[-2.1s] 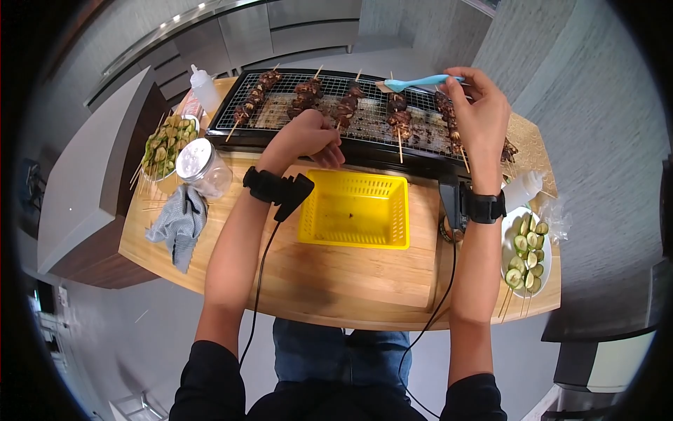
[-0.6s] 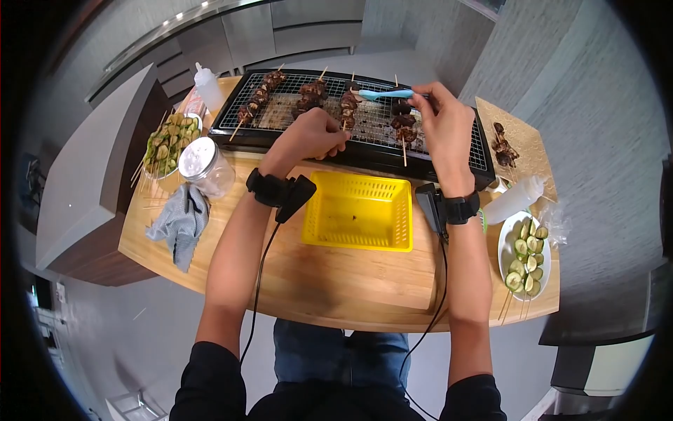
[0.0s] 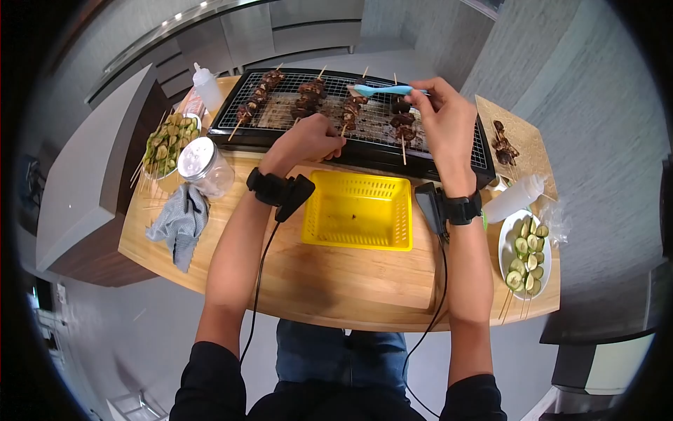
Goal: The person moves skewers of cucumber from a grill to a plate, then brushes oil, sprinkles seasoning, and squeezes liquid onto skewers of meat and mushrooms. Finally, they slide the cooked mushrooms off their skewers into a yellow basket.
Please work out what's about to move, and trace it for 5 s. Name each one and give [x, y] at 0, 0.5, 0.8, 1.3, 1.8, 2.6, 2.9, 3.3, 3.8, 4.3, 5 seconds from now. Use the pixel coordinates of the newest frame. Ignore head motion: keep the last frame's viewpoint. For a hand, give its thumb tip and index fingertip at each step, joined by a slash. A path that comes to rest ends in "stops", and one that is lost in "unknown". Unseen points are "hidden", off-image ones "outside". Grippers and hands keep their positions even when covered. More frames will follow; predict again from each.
light blue basting brush: [389, 89] [395, 86] [398, 90] [390, 94] [386, 96] [383, 98] [390, 100] [389, 105] [387, 103] [409, 91] [391, 89]
right hand: [418, 91]/[419, 85] [426, 89]/[426, 85] [423, 92]/[424, 88] [418, 93]/[418, 89] [420, 94]/[420, 89] [421, 91]/[421, 87] [426, 92]/[427, 86] [426, 95]/[427, 91] [426, 93]/[426, 88] [447, 86]/[448, 82] [427, 85]/[430, 77]

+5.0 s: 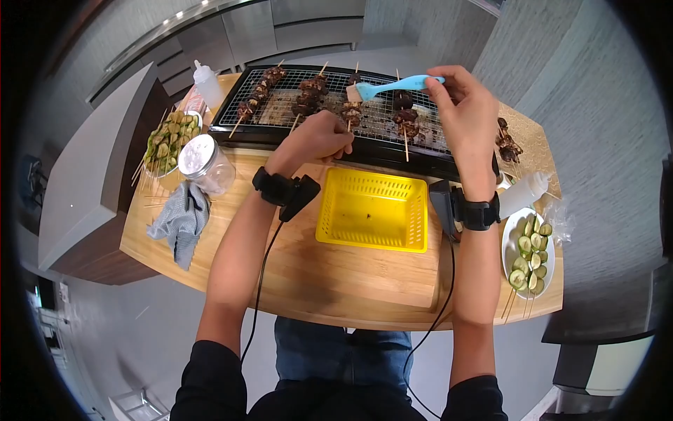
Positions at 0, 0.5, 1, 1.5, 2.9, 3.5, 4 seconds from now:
light blue basting brush: [395, 85] [412, 90] [395, 103] [391, 99] [398, 87] [411, 82] [428, 73]
right hand: [432, 81]/[435, 74] [446, 83]/[448, 76] [430, 91]/[432, 86] [429, 89]/[433, 83] [434, 86]/[434, 81] [444, 86]/[442, 81] [463, 83]/[456, 78]

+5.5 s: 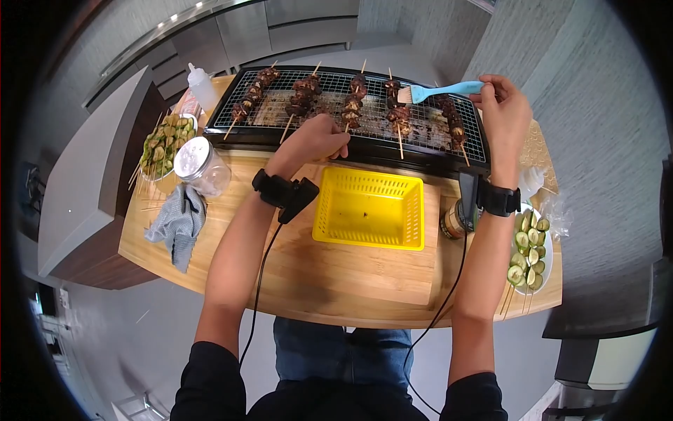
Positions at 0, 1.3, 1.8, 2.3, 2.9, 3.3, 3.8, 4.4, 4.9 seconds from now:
light blue basting brush: [443, 91] [443, 102] [493, 109] [500, 108] [490, 100] [494, 98] [480, 95] [472, 83] [466, 92]
right hand: [487, 85]/[482, 81] [490, 83]/[481, 77] [532, 90]/[527, 84] [537, 94]/[534, 89] [527, 90]/[523, 85] [530, 91]/[525, 86] [514, 85]/[510, 81] [500, 84]/[498, 80] [496, 81]/[493, 77]

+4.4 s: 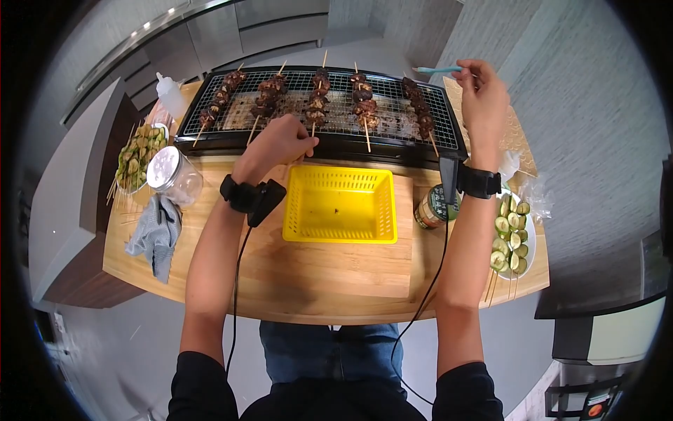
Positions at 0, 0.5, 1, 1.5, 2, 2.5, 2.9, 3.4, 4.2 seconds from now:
light blue basting brush: [437, 71] [431, 79] [437, 80] [452, 95] [446, 99] [345, 56] [293, 53] [294, 61] [298, 61]
left hand: [317, 140]/[303, 154] [316, 139]/[303, 153] [317, 139]/[304, 153] [317, 139]/[301, 154] [314, 136]/[297, 150] [253, 125]/[239, 143] [252, 131]/[239, 145] stops
right hand: [467, 69]/[464, 65] [462, 66]/[459, 63] [471, 70]/[468, 66] [488, 76]/[487, 77] [484, 72]/[483, 70] [382, 36]/[389, 35] [318, 35]/[314, 36] [322, 43]/[318, 42] [330, 43]/[325, 43]

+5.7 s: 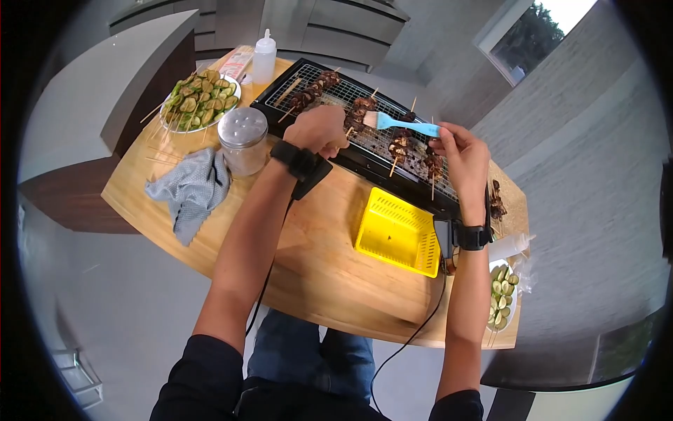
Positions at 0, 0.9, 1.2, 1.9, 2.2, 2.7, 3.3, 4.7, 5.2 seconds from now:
light blue basting brush: [406, 125] [453, 186] [443, 212] [435, 210] [455, 219] [436, 210] [420, 209] [383, 99] [359, 101]
left hand: [343, 143]/[329, 148] [376, 159]/[359, 161] [384, 190]/[374, 188] [372, 186]/[370, 188] [372, 186]/[369, 188] [302, 95]/[299, 101] [292, 117]/[285, 116] stops
right hand: [442, 131]/[440, 127] [498, 169]/[490, 170] [477, 189]/[472, 190] [466, 192]/[465, 190] [477, 202]/[477, 200] [463, 194]/[462, 194] [436, 196]/[437, 191] [411, 97]/[404, 95] [383, 99]/[380, 98]

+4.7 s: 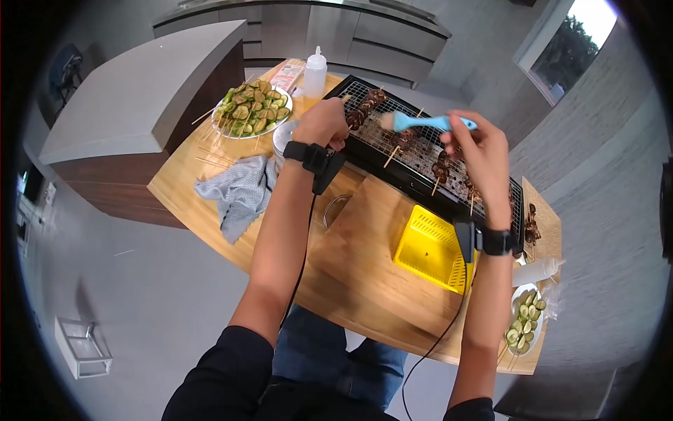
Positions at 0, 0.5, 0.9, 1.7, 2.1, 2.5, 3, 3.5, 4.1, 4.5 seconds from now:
light blue basting brush: [427, 122] [405, 122] [396, 115] [411, 109] [407, 115] [399, 102] [402, 98] [409, 101] [406, 96] [397, 95]
right hand: [452, 121]/[446, 119] [427, 121]/[424, 119] [422, 115]/[419, 113] [432, 113]/[431, 110] [430, 116]/[427, 110] [423, 108]/[420, 100] [429, 106]/[424, 97] [435, 110]/[430, 101] [433, 106]/[427, 98] [425, 103]/[419, 93]

